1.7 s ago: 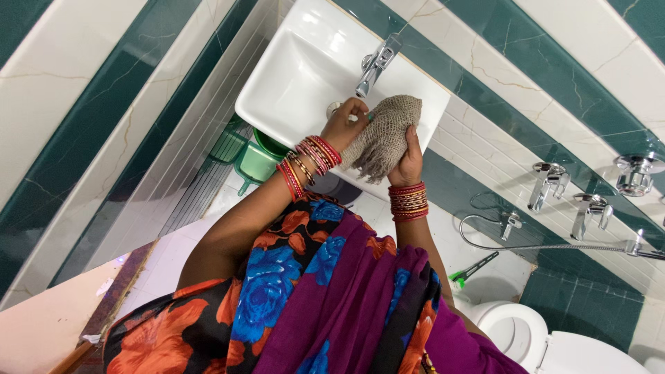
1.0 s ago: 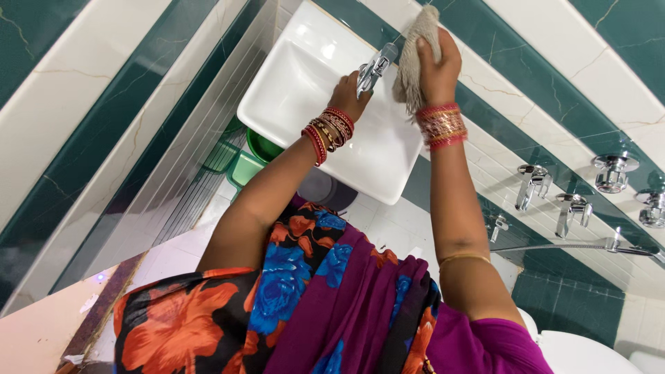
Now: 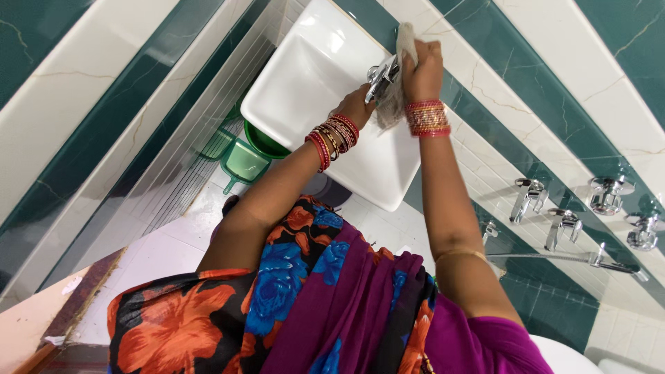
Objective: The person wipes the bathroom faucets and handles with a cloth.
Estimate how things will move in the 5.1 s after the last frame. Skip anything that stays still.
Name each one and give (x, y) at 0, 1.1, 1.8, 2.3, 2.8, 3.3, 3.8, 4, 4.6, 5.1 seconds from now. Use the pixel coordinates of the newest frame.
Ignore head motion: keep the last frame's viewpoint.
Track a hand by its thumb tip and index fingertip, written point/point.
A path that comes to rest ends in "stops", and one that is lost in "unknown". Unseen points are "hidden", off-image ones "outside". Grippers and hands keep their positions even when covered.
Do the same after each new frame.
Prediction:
beige mesh cloth: (398, 75) (378, 129) (374, 120) (375, 107) (376, 116) (398, 89) (379, 101) (367, 115) (364, 122) (398, 122)
left hand: (373, 102)/(368, 85) (366, 98)/(367, 81) (359, 110)/(366, 93) (355, 91)/(359, 97) (366, 102)/(367, 90) (368, 102)/(367, 87) (363, 103)/(363, 85) (360, 101)/(362, 84) (357, 98)/(361, 89) (364, 102)/(359, 94)
right hand: (406, 54)/(411, 39) (390, 104)/(396, 90) (390, 92)/(392, 82) (381, 87)/(384, 82) (387, 100)/(386, 93) (424, 71)/(422, 60) (402, 76)/(397, 68) (383, 98)/(389, 85) (382, 92)/(385, 78) (404, 95)/(405, 79)

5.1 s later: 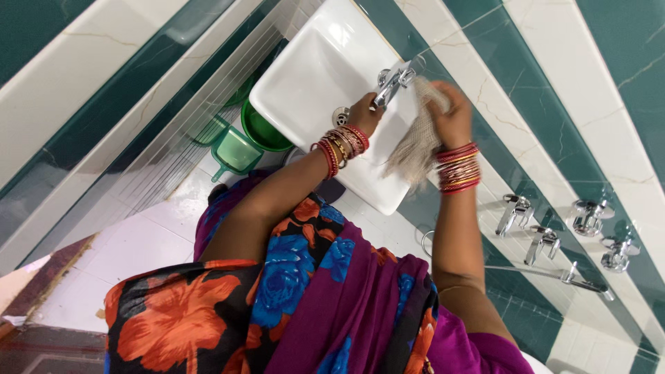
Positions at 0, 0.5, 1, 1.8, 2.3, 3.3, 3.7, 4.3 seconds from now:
beige mesh cloth: (420, 130) (398, 72) (419, 91) (436, 102) (410, 105) (405, 109) (400, 111) (389, 123)
left hand: (384, 106)/(380, 98) (384, 109)/(378, 102) (389, 112)/(366, 79) (387, 111)/(382, 93) stops
right hand: (429, 104)/(431, 88) (390, 70)/(398, 66) (376, 99)/(387, 95) (444, 75)/(450, 66) (419, 99)/(417, 83) (428, 93)/(434, 82) (415, 103)/(417, 97) (404, 112)/(412, 101)

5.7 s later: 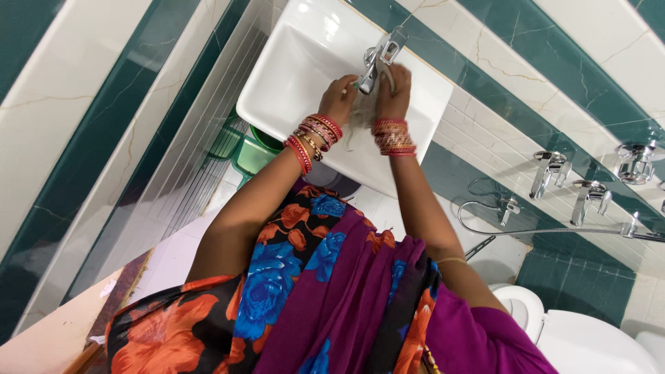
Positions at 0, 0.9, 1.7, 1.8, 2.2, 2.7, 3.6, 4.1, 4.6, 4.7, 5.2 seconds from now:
beige mesh cloth: (369, 102) (367, 107) (361, 92) (362, 91) (359, 129) (358, 129) (324, 114) (348, 55) (351, 49) (346, 55) (337, 68)
left hand: (352, 86)/(355, 79) (363, 87)/(363, 68) (354, 81)/(356, 66) (354, 80)/(357, 65) (353, 101)/(354, 86) (353, 108)/(349, 110) (326, 102)/(332, 97) (356, 77)/(359, 44) (348, 60)/(346, 50) (345, 69)/(341, 65) (351, 91)/(346, 69)
right hand: (385, 74)/(388, 59) (378, 83)/(371, 87) (372, 76)/(375, 61) (373, 71)/(377, 56) (375, 109)/(369, 106) (381, 120)/(378, 111) (378, 148)/(370, 146) (385, 158)/(386, 153) (358, 104)/(360, 95) (350, 98)/(348, 95) (357, 63)/(372, 42)

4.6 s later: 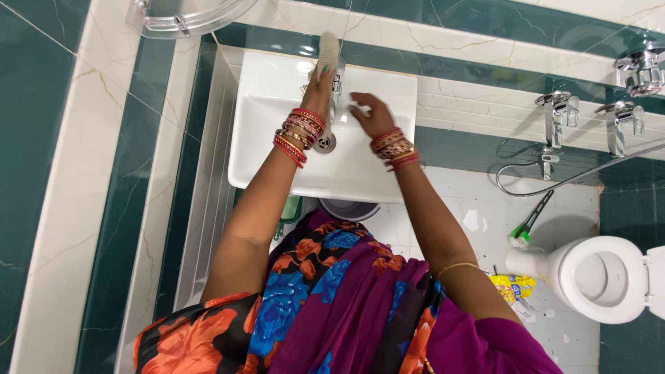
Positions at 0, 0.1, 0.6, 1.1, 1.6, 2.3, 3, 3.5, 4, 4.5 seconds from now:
beige mesh cloth: (326, 60) (324, 67) (321, 82) (326, 70) (337, 84) (329, 78) (338, 122) (325, 154) (346, 188) (331, 233)
left hand: (326, 72)/(323, 63) (327, 81)/(324, 77) (341, 97)/(330, 78) (346, 77)/(333, 58) (343, 74)/(336, 64) (335, 88)/(327, 74) (326, 128)/(324, 104) (318, 151)/(314, 131) (337, 190)/(333, 184) (326, 232)/(317, 225)
right hand: (351, 107)/(351, 97) (343, 104)/(341, 101) (337, 70)/(343, 45) (331, 47)/(331, 37) (329, 48)/(329, 33) (328, 50)/(326, 32) (340, 106)/(344, 92) (327, 148)/(326, 137) (345, 184)/(341, 179) (342, 226)/(332, 217)

